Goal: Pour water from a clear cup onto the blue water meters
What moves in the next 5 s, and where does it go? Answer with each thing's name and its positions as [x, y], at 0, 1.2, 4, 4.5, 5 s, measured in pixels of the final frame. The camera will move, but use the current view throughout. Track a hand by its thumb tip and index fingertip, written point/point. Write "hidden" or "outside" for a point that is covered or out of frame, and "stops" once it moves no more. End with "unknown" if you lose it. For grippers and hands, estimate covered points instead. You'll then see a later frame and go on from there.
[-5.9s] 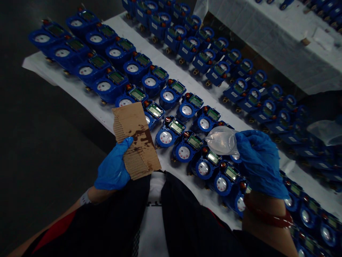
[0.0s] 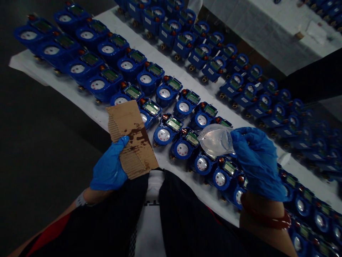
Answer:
clear plastic cup: [216, 141] [222, 147] hidden [227, 135] [228, 133]
right hand: [232, 134]/[231, 141] [238, 141]/[237, 149] unknown

